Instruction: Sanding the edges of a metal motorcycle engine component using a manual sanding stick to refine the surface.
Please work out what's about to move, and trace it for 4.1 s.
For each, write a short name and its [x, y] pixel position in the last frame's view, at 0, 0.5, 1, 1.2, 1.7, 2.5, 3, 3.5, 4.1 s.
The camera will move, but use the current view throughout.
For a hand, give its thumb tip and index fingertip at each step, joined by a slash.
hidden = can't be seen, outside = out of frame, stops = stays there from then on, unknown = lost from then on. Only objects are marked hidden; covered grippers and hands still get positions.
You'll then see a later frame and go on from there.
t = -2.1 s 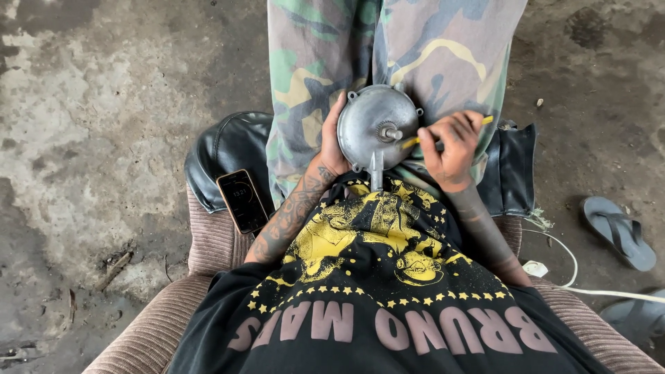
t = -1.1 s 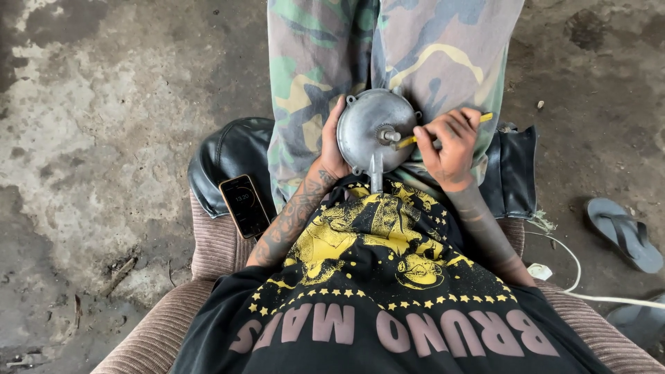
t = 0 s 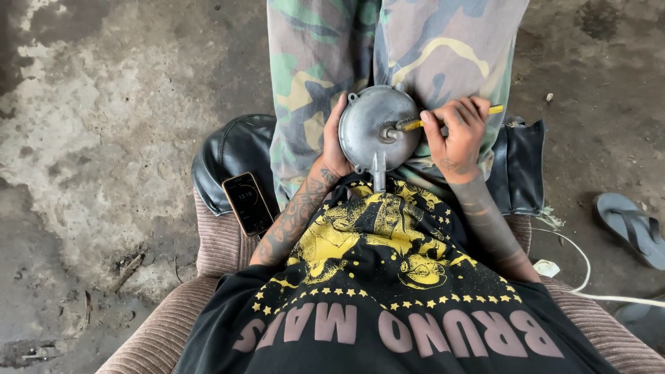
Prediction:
yellow brush-like sanding stick: [449, 118] [441, 107] [441, 108] [436, 101] [418, 102] [402, 103] [406, 147] [413, 158] [474, 113]
right hand: [423, 109]/[432, 125] [411, 98]/[421, 115] [413, 99]/[421, 115] [406, 92]/[417, 108] [383, 103]/[399, 110] [355, 132]/[377, 127] [360, 158]/[377, 159] [369, 168]/[388, 165] [433, 97]/[454, 109]

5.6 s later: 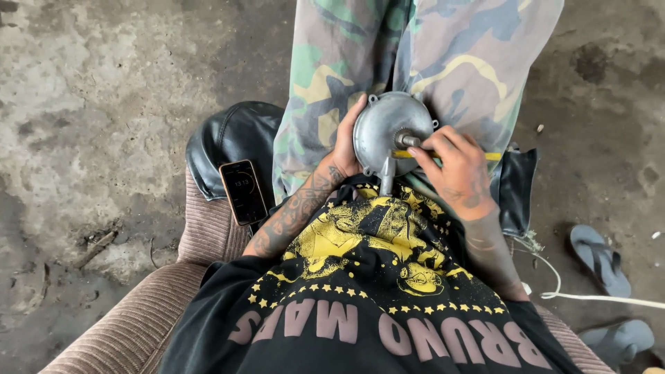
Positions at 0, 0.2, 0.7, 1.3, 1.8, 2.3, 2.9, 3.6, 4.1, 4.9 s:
yellow brush-like sanding stick: [446, 155] [460, 143] [478, 119] [446, 110] [457, 112] [506, 115] [446, 128] [462, 141] [445, 147] [446, 149]
right hand: [412, 150]/[426, 151] [425, 141]/[438, 144] [438, 107]/[449, 117] [402, 107]/[413, 116] [414, 109]/[425, 113] [502, 94]/[502, 106] [453, 113]/[440, 120] [459, 155]/[447, 132] [424, 154]/[444, 145] [415, 150]/[443, 148]

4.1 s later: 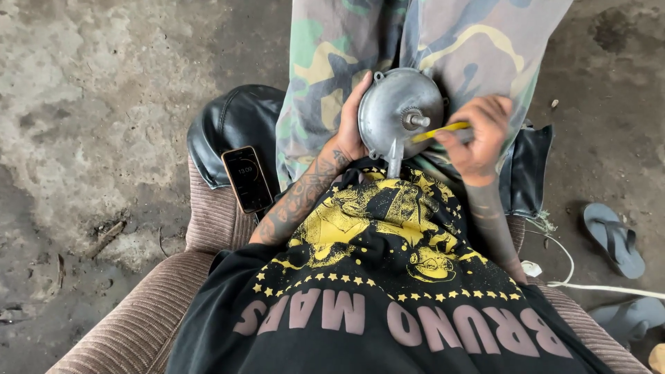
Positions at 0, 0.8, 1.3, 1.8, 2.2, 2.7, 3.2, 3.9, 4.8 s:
round silver metal engine cover: [401, 113] [397, 115] [396, 117] [396, 116] [395, 115] [399, 115] [397, 113] [378, 105] [356, 110]
yellow brush-like sanding stick: [453, 128] [454, 130] [470, 127] [443, 138] [444, 134] [440, 138] [462, 132] [455, 133] [449, 144]
left hand: [371, 72]/[405, 80] [366, 72]/[403, 81] [365, 73]/[400, 81] [366, 74]/[402, 81] [363, 73]/[399, 81] [365, 72]/[405, 79] [368, 66]/[397, 72] [362, 123]/[351, 76] [326, 81]/[351, 79]
right hand: [430, 136]/[452, 126] [421, 133]/[450, 129] [434, 133]/[462, 128] [411, 148]/[439, 136] [410, 143]/[439, 134] [408, 147]/[436, 138] [423, 143]/[451, 130] [438, 137]/[459, 127] [424, 151]/[451, 145]

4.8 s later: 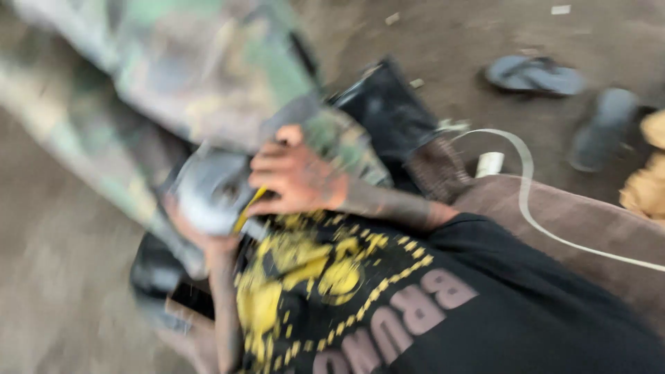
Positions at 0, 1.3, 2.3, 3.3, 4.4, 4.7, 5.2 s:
round silver metal engine cover: [217, 191] [212, 197] [234, 178] [232, 179] [229, 185] stops
yellow brush-like sanding stick: [260, 192] [277, 134] [251, 135] [275, 100] [299, 127] [294, 143] [304, 132]
left hand: [166, 199]/[191, 173] [152, 198]/[194, 161] [178, 173]/[216, 157] [179, 177]/[216, 154] [175, 181]/[213, 161] [179, 179]/[216, 159] [177, 180]/[210, 161]
right hand: [239, 219]/[265, 188] [254, 152]/[280, 134] [231, 161]/[247, 142] [259, 109]/[270, 102] [280, 141]/[297, 128] [274, 164]/[293, 145] [286, 148]/[302, 132]

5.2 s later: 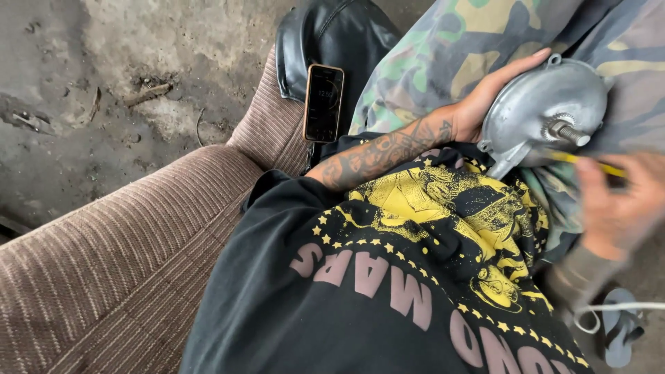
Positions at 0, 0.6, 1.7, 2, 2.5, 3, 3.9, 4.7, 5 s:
round silver metal engine cover: [544, 112] [544, 114] [530, 107] [529, 108] stops
yellow brush-like sanding stick: [609, 169] [624, 180] [568, 157] [559, 157] [598, 166] [584, 163] [621, 169] [600, 166] [569, 163]
left hand: [546, 53]/[570, 81] [543, 56]/[570, 80] [538, 36]/[565, 69] [530, 40]/[558, 70] [536, 37]/[560, 67] [539, 38]/[563, 70] [533, 43]/[557, 74] [534, 45]/[558, 75] [539, 40]/[561, 71]
right hand: [578, 154]/[598, 163] [606, 168]/[616, 178] [536, 145]/[555, 151] [534, 142]/[551, 150] [565, 149]/[585, 159] [551, 145]/[570, 156] [584, 152]/[604, 163] [569, 150]/[585, 161] [536, 151]/[547, 157]

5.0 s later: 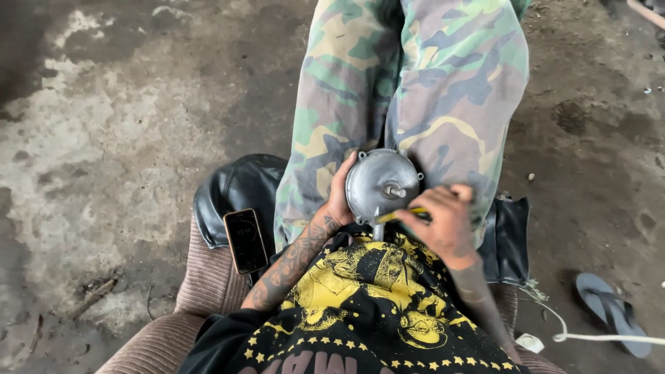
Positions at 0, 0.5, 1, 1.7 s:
yellow brush-like sanding stick: [420, 210] [422, 210] [427, 208] [440, 202]
right hand: [393, 212]/[408, 211] [395, 212]/[413, 211] [399, 207]/[418, 207] [413, 200]/[431, 202]

